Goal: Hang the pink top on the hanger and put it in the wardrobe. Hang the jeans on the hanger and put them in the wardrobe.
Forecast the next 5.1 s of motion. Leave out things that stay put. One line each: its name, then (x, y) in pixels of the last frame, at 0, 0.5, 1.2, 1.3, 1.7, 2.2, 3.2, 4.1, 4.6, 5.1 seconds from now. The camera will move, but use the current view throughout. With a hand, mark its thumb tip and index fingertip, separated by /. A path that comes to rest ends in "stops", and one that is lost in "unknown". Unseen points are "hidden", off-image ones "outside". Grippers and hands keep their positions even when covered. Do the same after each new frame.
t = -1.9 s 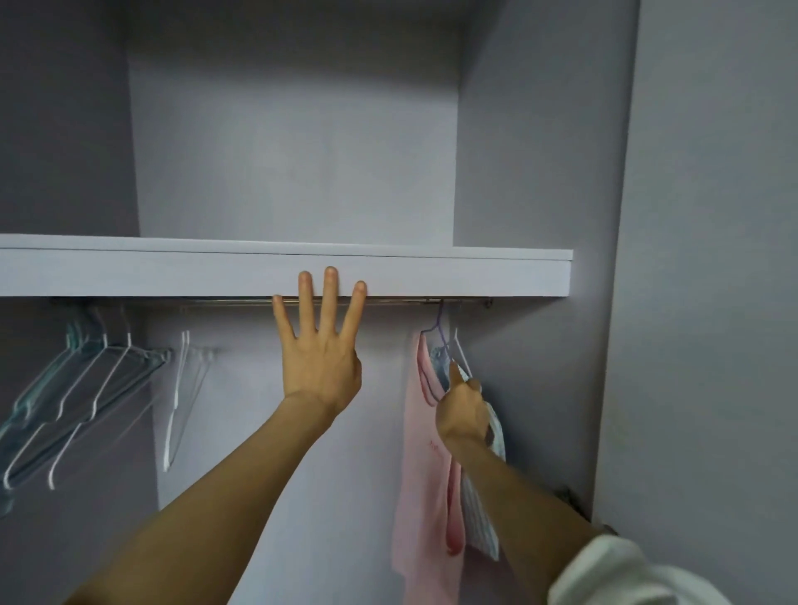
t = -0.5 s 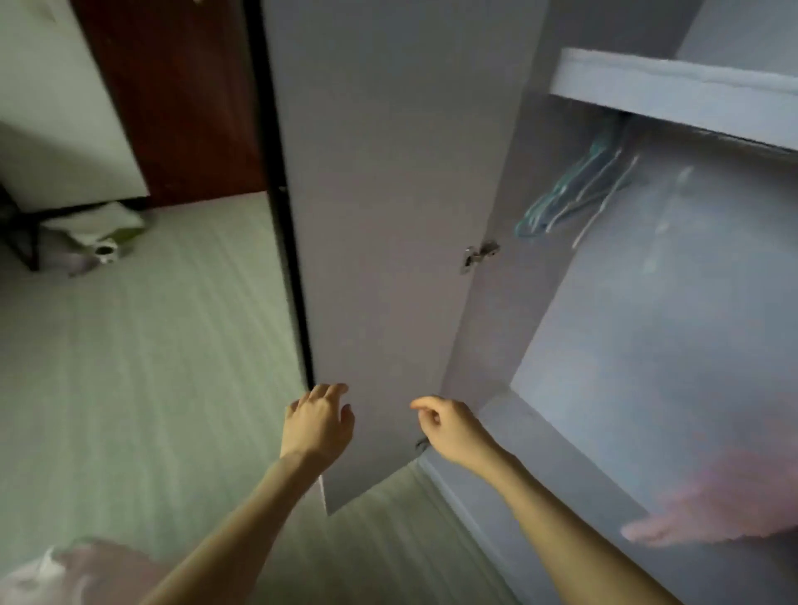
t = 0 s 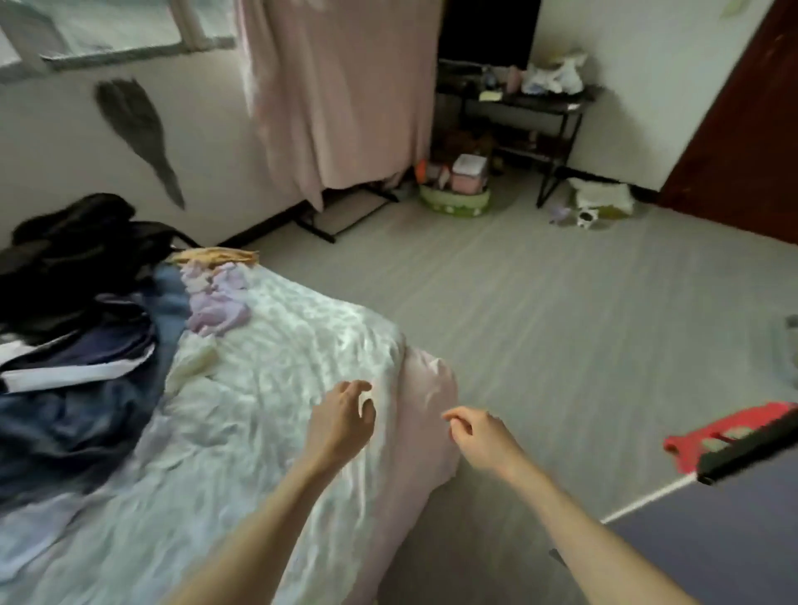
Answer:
frayed blue denim jacket: (81, 418) (81, 418) (48, 427) (47, 424) (52, 389) (117, 359) (579, 446) outside outside outside
left hand: (366, 397)/(369, 381) (113, 427)/(116, 418) (119, 433)/(97, 422) (100, 436)/(98, 430) (80, 377)/(84, 383) (162, 299)/(151, 303) (656, 326)/(662, 353) outside outside unknown
right hand: (452, 420)/(438, 416) (229, 394)/(222, 401) (168, 400)/(163, 404) (168, 402)/(161, 403) (122, 388)/(110, 370) (212, 296)/(203, 304) (633, 447)/(627, 377) outside unknown

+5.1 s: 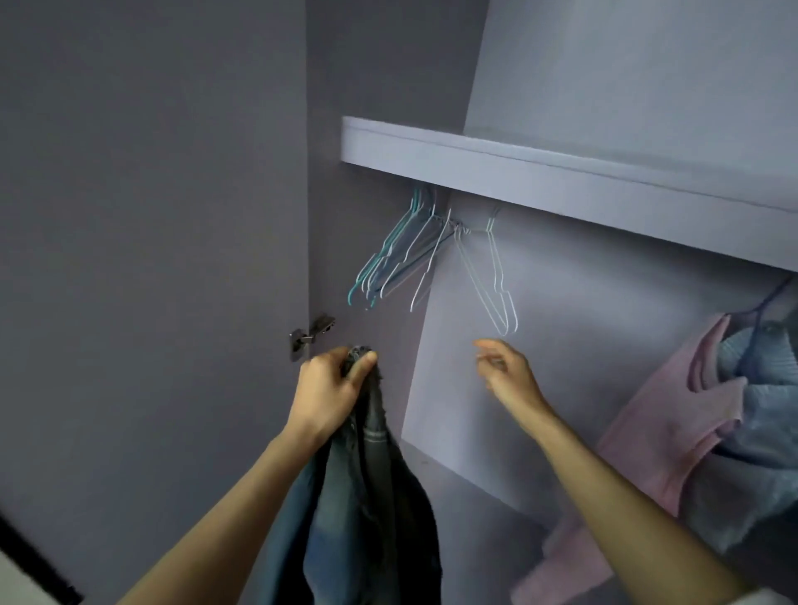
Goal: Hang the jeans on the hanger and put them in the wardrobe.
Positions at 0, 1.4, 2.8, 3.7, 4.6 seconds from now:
frayed blue denim jacket: (355, 499) (340, 496) (253, 585) (295, 565) (301, 523)
white wire hanger: (496, 277) (538, 292) (396, 459) (297, 521) (360, 432)
left hand: (369, 353)/(348, 381) (359, 371)/(359, 374) (276, 415)/(270, 445) (234, 442)/(239, 434) (288, 440)/(277, 414)
right hand: (482, 362)/(473, 347) (517, 352)/(501, 350) (462, 434)/(473, 470) (333, 414)/(343, 436) (380, 372)/(379, 386)

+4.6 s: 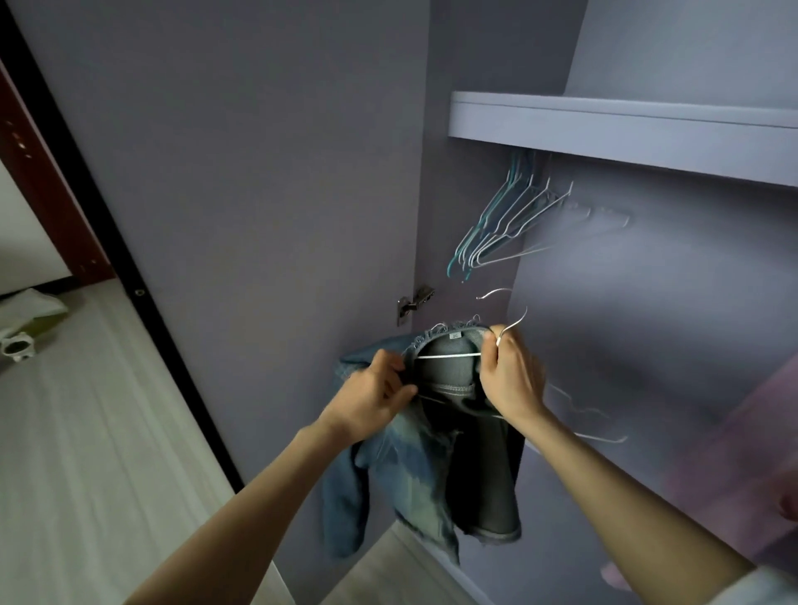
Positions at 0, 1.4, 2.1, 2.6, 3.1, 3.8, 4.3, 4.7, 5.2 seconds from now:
frayed blue denim jacket: (424, 455) (397, 461) (387, 469) (392, 455) (388, 446) (391, 435) (418, 431) (430, 388) (511, 401)
white wire hanger: (480, 380) (480, 400) (430, 395) (428, 373) (416, 353) (410, 343) (430, 346) (496, 304) (583, 309)
left hand: (411, 386)/(399, 364) (430, 358)/(413, 367) (388, 365)/(374, 369) (381, 351)/(363, 361) (374, 338)/(359, 348) (362, 324)/(345, 340) (403, 294)/(388, 314) (346, 316)/(314, 281) (394, 317)/(384, 330)
right hand: (490, 333)/(488, 346) (465, 370)/(457, 364) (518, 368)/(513, 357) (548, 374)/(534, 356) (484, 406)/(480, 402) (469, 334)/(473, 336) (492, 338)/(478, 326) (560, 310)/(551, 311) (662, 321)/(651, 313)

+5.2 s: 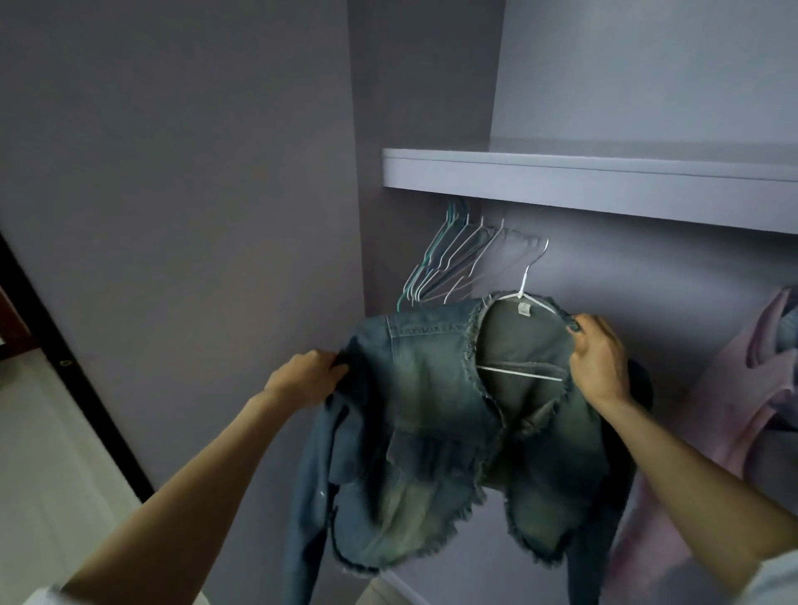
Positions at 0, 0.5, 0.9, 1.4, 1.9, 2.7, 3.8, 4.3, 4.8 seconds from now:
frayed blue denim jacket: (461, 430) (513, 413) (484, 432) (462, 441) (452, 438) (449, 443) (672, 467) (707, 429) (718, 417)
white wire hanger: (519, 334) (502, 333) (489, 347) (469, 354) (450, 353) (458, 362) (654, 361) (745, 327) (760, 313)
left hand: (343, 359)/(335, 373) (472, 345)/(454, 296) (454, 316)/(453, 323) (434, 323)/(436, 325) (414, 321)/(416, 325) (426, 330)/(429, 325) (605, 308)/(617, 277) (645, 271)/(693, 209) (669, 270)/(708, 202)
right hand: (585, 340)/(576, 332) (572, 332)/(564, 320) (546, 328)/(549, 336) (514, 327)/(520, 352) (515, 329)/(507, 324) (555, 376)/(563, 391) (735, 466)/(715, 406) outside (794, 351)/(792, 331)

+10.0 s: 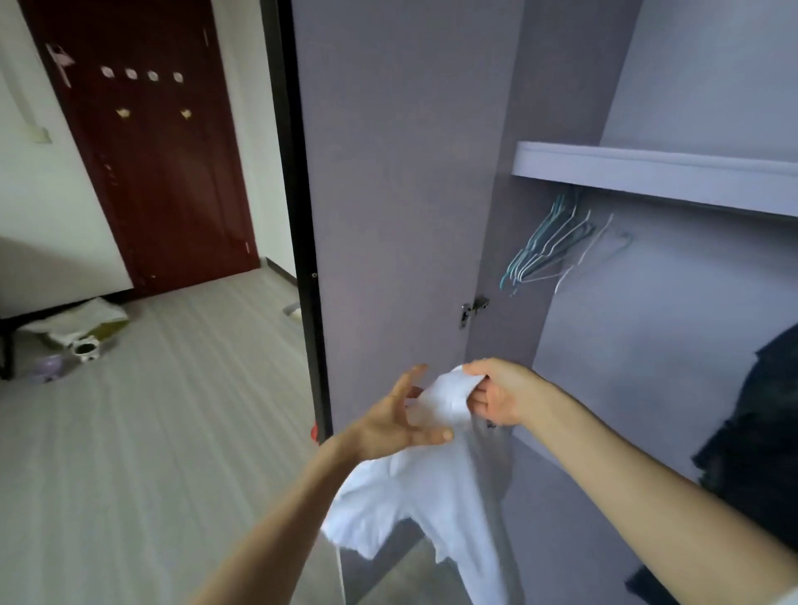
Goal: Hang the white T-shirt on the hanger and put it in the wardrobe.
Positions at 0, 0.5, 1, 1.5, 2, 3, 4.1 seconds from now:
white wire hanger: (586, 253) (586, 253) (586, 253) (586, 253) (587, 246) (617, 324) (613, 358)
white T-shirt: (436, 480) (490, 472) (473, 462) (480, 369) (508, 313) (502, 403) (508, 426)
left hand: (448, 434)/(430, 366) (460, 353)/(472, 350) (514, 367)/(514, 336) (502, 264)/(489, 284) (502, 257)/(496, 270) (493, 327)/(502, 332) (500, 342)/(496, 358)
right hand: (459, 373)/(450, 371) (524, 358)/(516, 357) (550, 359)/(544, 371) (574, 329)/(567, 327) (561, 269)/(558, 270) (595, 387)/(587, 376) (657, 372)/(651, 395)

